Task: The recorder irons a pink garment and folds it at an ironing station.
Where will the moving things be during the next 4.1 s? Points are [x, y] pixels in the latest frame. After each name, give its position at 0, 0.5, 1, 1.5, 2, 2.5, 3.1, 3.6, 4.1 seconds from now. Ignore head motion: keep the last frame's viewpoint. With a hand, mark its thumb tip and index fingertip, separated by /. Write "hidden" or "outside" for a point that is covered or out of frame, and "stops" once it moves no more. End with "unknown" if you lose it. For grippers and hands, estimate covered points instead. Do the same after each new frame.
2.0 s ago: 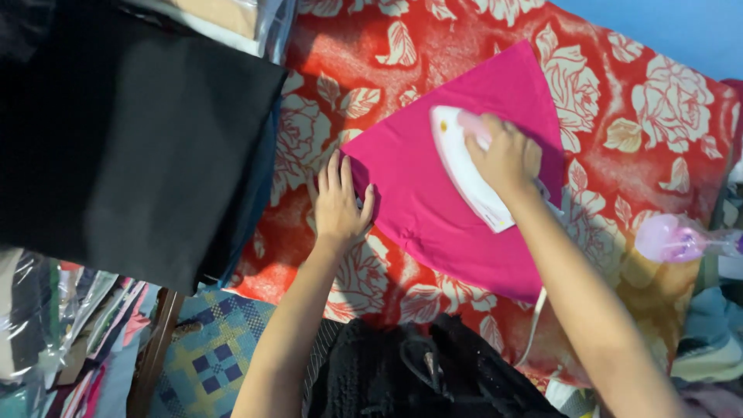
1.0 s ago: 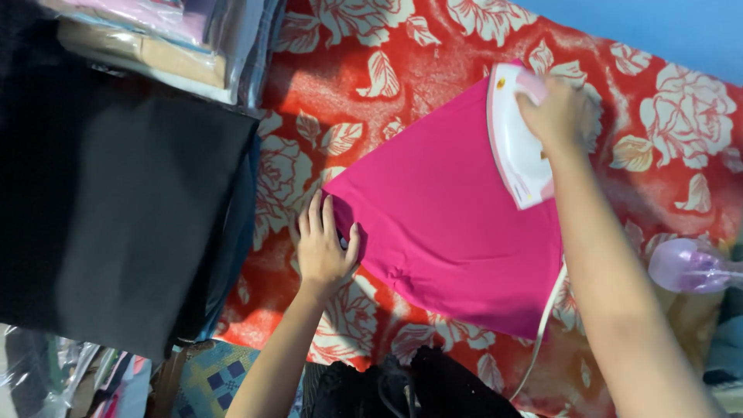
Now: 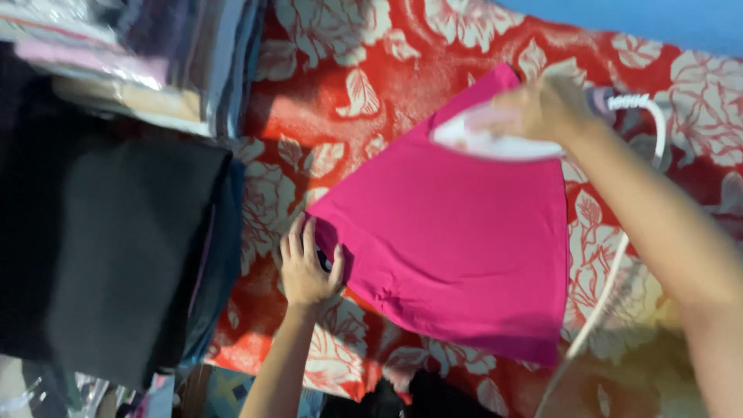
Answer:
pink garment with polka-dot trim: [459, 226] [459, 226] [459, 226] [459, 226] [459, 226] [459, 226] [459, 226] [447, 230] [445, 213]
pink and white electric iron: [517, 125] [498, 125] [463, 128] [450, 157] [425, 158] [531, 144] [562, 266] [622, 359] [650, 376]
left hand: [339, 248]/[312, 219] [340, 249]/[314, 221] [337, 250]/[309, 221] [340, 250]/[314, 222] [340, 254]/[313, 227] [337, 255]/[310, 225] [339, 252]/[313, 224] [298, 233]/[285, 210] [314, 234]/[280, 227]
right hand: [482, 126]/[490, 112] [458, 151]/[482, 129] [415, 147]/[437, 118] [422, 197]/[431, 167] [389, 179]/[408, 152] [510, 87]/[543, 105] [546, 211]/[574, 226] [640, 303]/[671, 325] [518, 320]/[546, 325]

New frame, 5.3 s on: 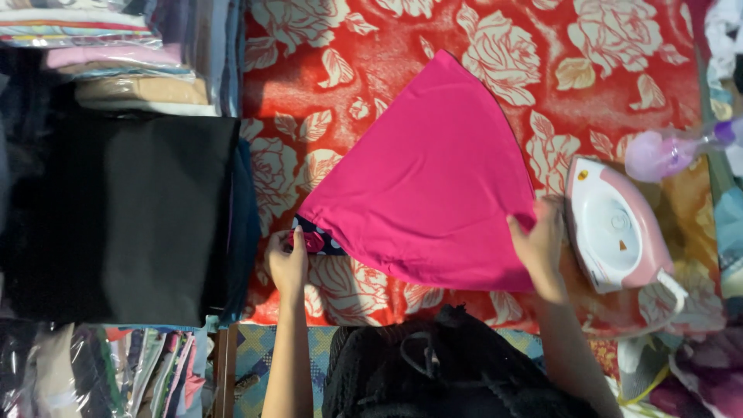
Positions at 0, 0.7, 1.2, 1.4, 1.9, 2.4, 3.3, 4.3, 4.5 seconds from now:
pink garment with polka-dot trim: [430, 192] [428, 191] [398, 223] [401, 226] [401, 226] [402, 227] outside [430, 174] [430, 174]
right hand: [508, 219]/[534, 204] [435, 115]/[444, 97] [335, 251]/[328, 251] [331, 254]/[326, 251] [372, 156]/[368, 147] [381, 144]/[383, 136] outside [418, 231]/[420, 199] [477, 213]/[497, 183]

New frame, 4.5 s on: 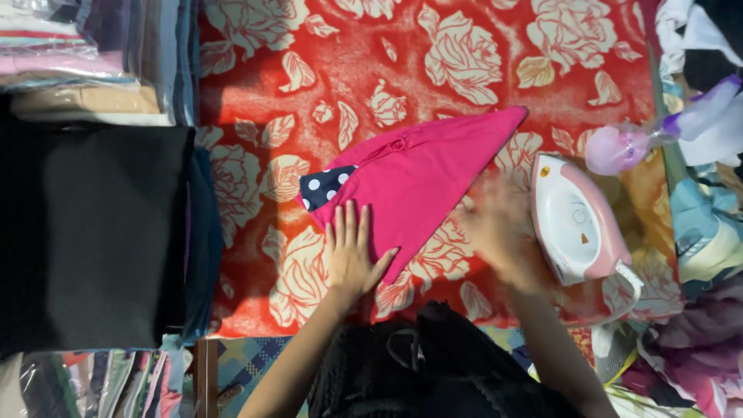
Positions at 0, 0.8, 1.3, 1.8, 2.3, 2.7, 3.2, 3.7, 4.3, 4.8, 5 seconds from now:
pink garment with polka-dot trim: [401, 180] [401, 180] [401, 180] [401, 180] [400, 183] [371, 193] [372, 200] [411, 185] [383, 194] stops
pink and white electric iron: [577, 221] [405, 250] [539, 195] [577, 180] [566, 176] stops
left hand: [397, 251]/[367, 208] [348, 257]/[325, 228] [422, 240]/[401, 205] [420, 244]/[395, 209] [379, 253]/[362, 231] [366, 235]/[360, 235] [365, 250]/[362, 247] [404, 244]/[376, 209] [402, 242]/[375, 209] [407, 221]/[393, 191] [424, 231]/[409, 198]
right hand: [459, 212]/[478, 181] [389, 256]/[391, 231] [536, 169]/[551, 162] [568, 149]/[575, 130] [486, 119]/[503, 109] [379, 241]/[374, 234] [396, 236]/[391, 228] [508, 116]/[519, 105] [423, 202]/[409, 197] [418, 203]/[408, 182] [410, 190]/[411, 160]

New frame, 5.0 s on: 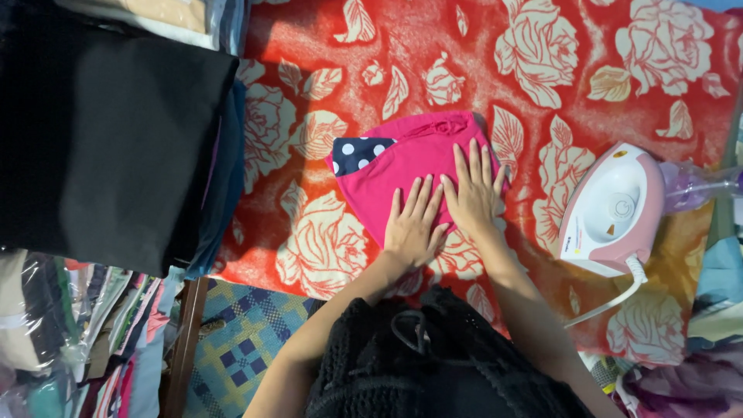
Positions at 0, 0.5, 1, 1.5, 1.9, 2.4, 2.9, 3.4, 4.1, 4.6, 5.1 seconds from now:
pink garment with polka-dot trim: [416, 174] [422, 175] [413, 184] [418, 184] [414, 179] [424, 178] [399, 192] [399, 194] [403, 202] stops
pink and white electric iron: [613, 209] [613, 209] [613, 209] [613, 209] [613, 209] [613, 209] [613, 209] [613, 209] [621, 224] [512, 212] [441, 224]
left hand: [447, 226]/[443, 188] [443, 218]/[435, 185] [464, 166]/[451, 156] [484, 156]/[487, 114] [477, 224]/[469, 182] [436, 223]/[433, 200] [368, 198]/[358, 186] [362, 199]/[358, 178] [412, 237]/[390, 195] [406, 236]/[380, 198] [398, 246]/[370, 209]
right hand: [445, 180]/[457, 149] [497, 183]/[504, 172] [479, 194]/[493, 197] [511, 177]/[512, 187] [477, 174]/[486, 147] [480, 178]/[501, 178] [391, 242]/[382, 227] [382, 249]/[375, 228] [591, 195]/[657, 190] [526, 214]/[513, 172] [431, 210]/[422, 178]

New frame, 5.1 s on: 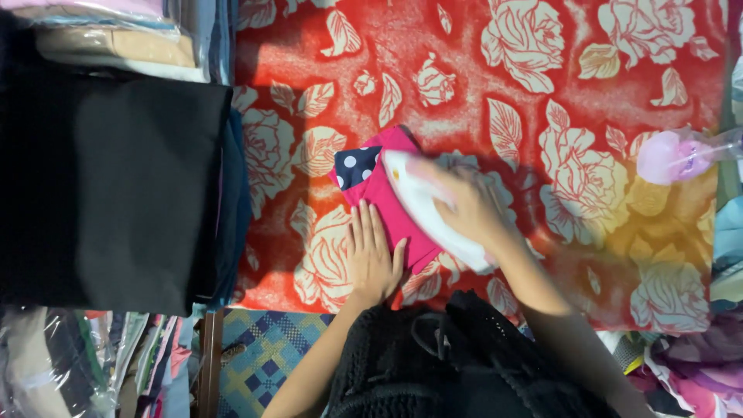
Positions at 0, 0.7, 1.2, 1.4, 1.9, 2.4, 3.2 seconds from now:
pink garment with polka-dot trim: [397, 197] [397, 197] [397, 197] [397, 197] [397, 197] [407, 194] outside
pink and white electric iron: [445, 209] [423, 221] [454, 195] [440, 173] [571, 234] [586, 259] [586, 259]
left hand: [406, 239]/[373, 207] [386, 247]/[343, 225] [420, 248]/[396, 208] [428, 261]/[397, 211] [394, 239]/[365, 219] [395, 219]/[388, 223] [318, 274]/[330, 265]
right hand: [433, 198]/[419, 168] [411, 226]/[387, 206] [447, 173]/[431, 138] [436, 144]/[418, 108] [544, 200]/[558, 161] [458, 208]/[469, 206] [262, 115]/[258, 102]

